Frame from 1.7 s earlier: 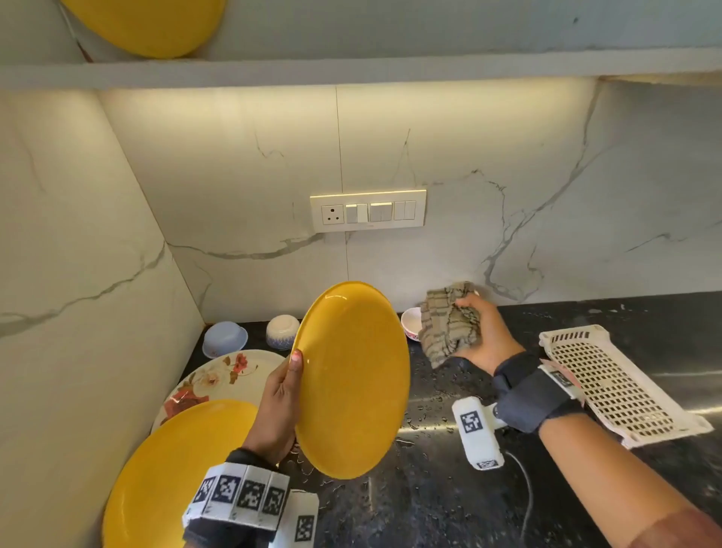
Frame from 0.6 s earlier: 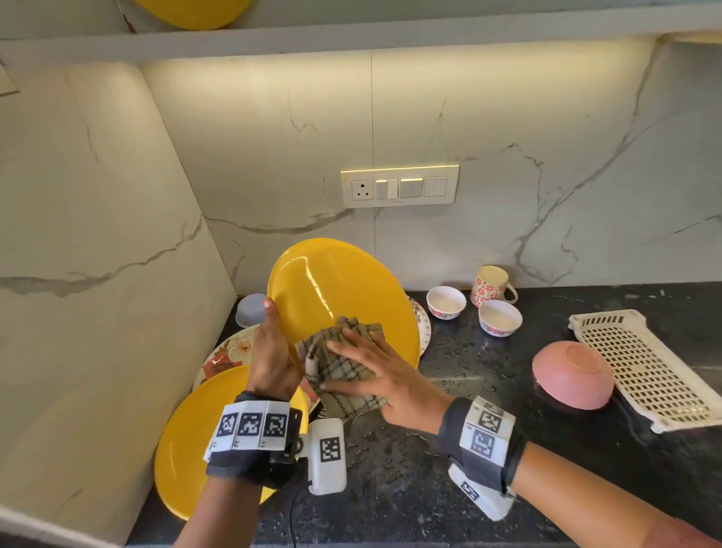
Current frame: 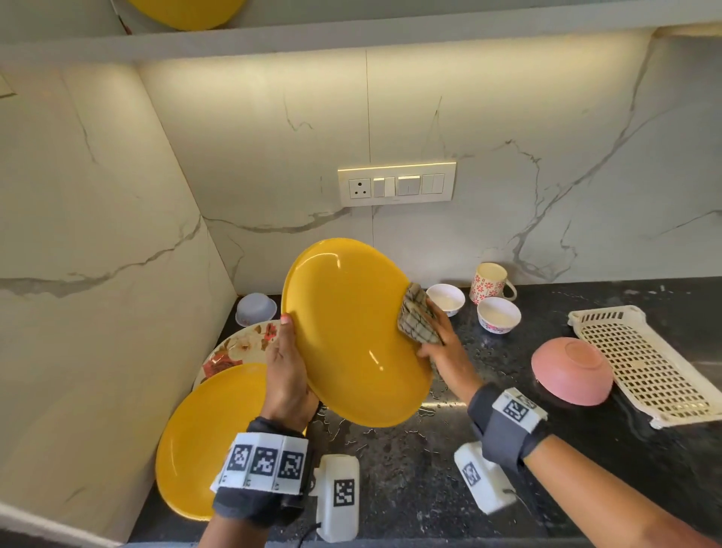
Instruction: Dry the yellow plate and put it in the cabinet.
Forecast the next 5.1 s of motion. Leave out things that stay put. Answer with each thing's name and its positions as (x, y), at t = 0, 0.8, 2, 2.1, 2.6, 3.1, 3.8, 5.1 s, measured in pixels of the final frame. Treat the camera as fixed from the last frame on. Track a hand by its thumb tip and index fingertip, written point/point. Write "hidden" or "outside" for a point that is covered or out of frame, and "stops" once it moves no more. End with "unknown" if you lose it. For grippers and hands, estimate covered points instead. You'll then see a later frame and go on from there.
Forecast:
yellow plate: (357, 332) (355, 347) (343, 390) (344, 391) (331, 305) (259, 33) outside outside
checked dish cloth: (419, 315) (386, 356) (472, 411) (471, 417) (459, 424) stops
left hand: (290, 312)/(310, 309) (291, 324)/(318, 324) (303, 366)/(322, 363) (301, 364)/(316, 361) (245, 286)/(274, 295) (108, 136)/(125, 138) (98, 6)/(122, 27) (87, 2)/(117, 42)
right hand: (414, 350)/(417, 300) (372, 388)/(371, 339) (454, 428)/(449, 391) (442, 454)/(439, 404) (407, 311)/(397, 290) outside outside outside

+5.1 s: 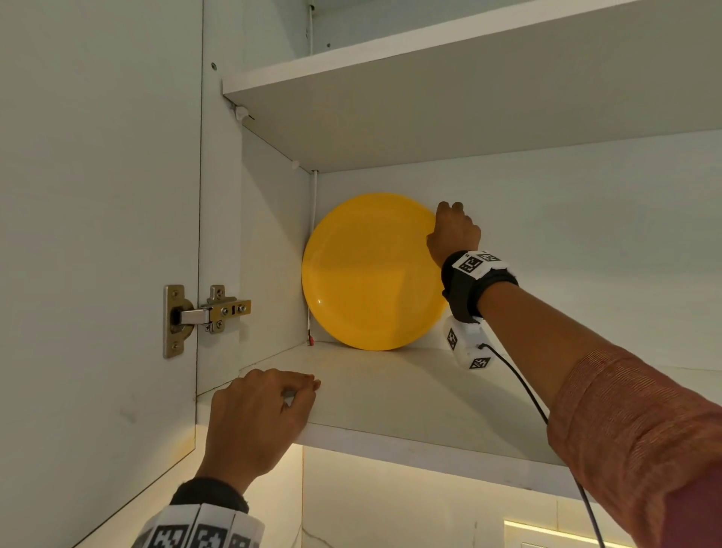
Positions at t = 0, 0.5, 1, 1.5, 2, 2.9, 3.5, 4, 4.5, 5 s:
yellow plate: (378, 271) (476, 478) stops
left hand: (309, 381)/(312, 394) (302, 375)/(315, 377) outside unknown
right hand: (442, 233)/(441, 219) (492, 274)/(508, 259) outside unknown

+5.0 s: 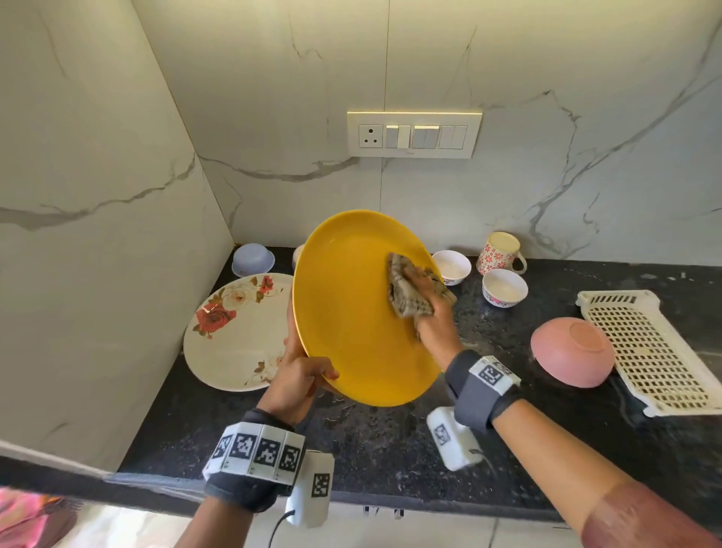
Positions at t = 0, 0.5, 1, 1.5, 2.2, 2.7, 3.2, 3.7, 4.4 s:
yellow plate: (370, 307) (380, 321) (352, 295) (371, 275) (373, 287) (395, 252) (380, 296) (379, 302) (343, 320)
checked dish cloth: (411, 287) (366, 227) (429, 249) (437, 322) (447, 222) (417, 335) (473, 292) (473, 247) (301, 255)
left hand: (332, 374)/(307, 290) (336, 355)/(316, 277) (293, 351)/(266, 260) (335, 330)/(299, 287) (310, 232)/(318, 236) (368, 282)/(338, 257) (365, 337)/(369, 326) (341, 303)/(349, 279) (277, 265)/(310, 260)
right hand: (407, 296)/(403, 270) (359, 269)/(342, 211) (406, 240)/(415, 227) (422, 307)/(426, 305) (421, 234)/(432, 213) (406, 316)/(395, 318) (458, 270)/(453, 270) (465, 236)/(465, 231) (320, 282)/(293, 242)

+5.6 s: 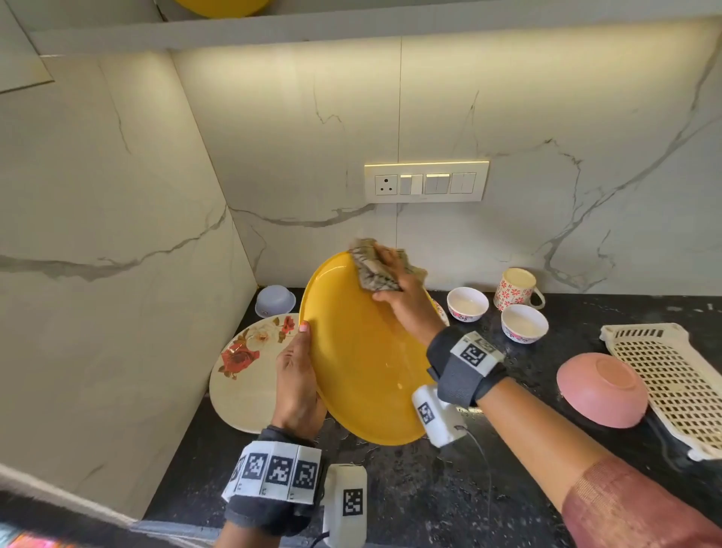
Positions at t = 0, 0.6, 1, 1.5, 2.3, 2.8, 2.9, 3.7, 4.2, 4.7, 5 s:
yellow plate: (370, 348) (366, 357) (357, 375) (350, 337) outside outside outside outside outside outside outside
checked dish cloth: (379, 266) (398, 321) (454, 357) (463, 423) stops
left hand: (307, 321)/(326, 317) (311, 335)/(327, 328) (304, 345)/(315, 335) (269, 314)/(283, 315) outside outside/(143, 3) (133, 0)/(141, 2) outside outside/(148, 1) (138, 8)/(151, 22) (199, 57)/(219, 48)
right hand: (372, 295)/(370, 244) (384, 337)/(399, 302) (464, 379)/(456, 347) (423, 354)/(418, 324) outside outside outside outside outside outside (347, 66)/(345, 53)

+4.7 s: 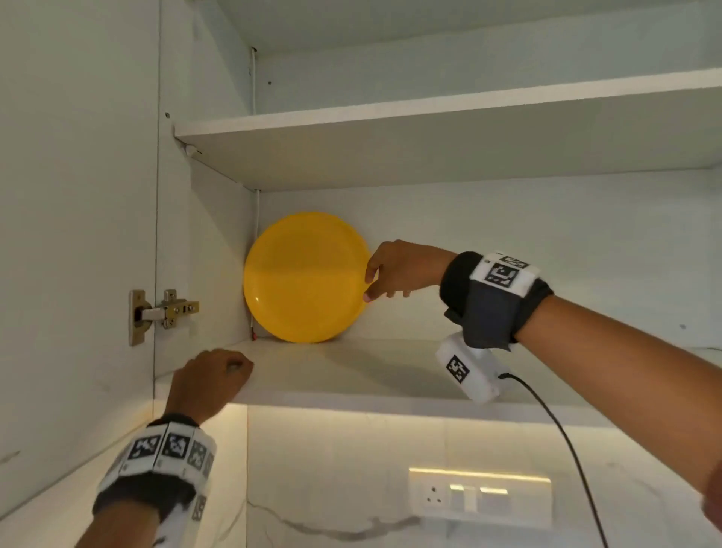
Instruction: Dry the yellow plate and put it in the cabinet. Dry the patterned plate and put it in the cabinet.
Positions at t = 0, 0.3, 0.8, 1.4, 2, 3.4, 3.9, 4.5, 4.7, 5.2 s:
left hand: (247, 361)/(252, 366) (301, 449)/(316, 431) outside outside outside outside outside outside outside outside
right hand: (361, 296)/(370, 284) (447, 489)/(437, 460) outside outside outside outside outside outside outside outside

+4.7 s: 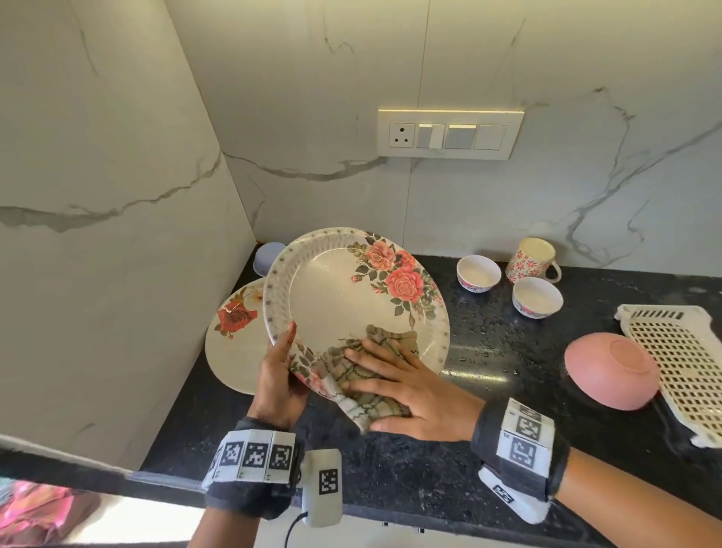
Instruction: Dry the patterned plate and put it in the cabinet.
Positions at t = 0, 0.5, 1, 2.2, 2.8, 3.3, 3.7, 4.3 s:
checked dish cloth: (363, 374) (414, 263) (387, 329) (425, 281) (481, 266) (489, 218) (431, 322) (501, 288)
rose-patterned plate with dotted rim: (355, 316) (382, 317) (360, 305) (332, 300) (376, 269) (387, 275) (383, 225) (402, 283)
left hand: (295, 324)/(318, 315) (335, 329)/(333, 311) (309, 317)/(307, 300) (276, 319)/(270, 290) (292, 292)/(280, 278) (310, 248)/(311, 231) (374, 268)/(333, 245) (357, 309)/(369, 303)
right hand: (368, 420)/(344, 376) (390, 276)/(403, 242) (377, 367)/(366, 316) (408, 264)/(410, 259) (456, 261)/(468, 243) (459, 221)/(471, 202) (418, 295)/(411, 298) (484, 261)/(478, 273)

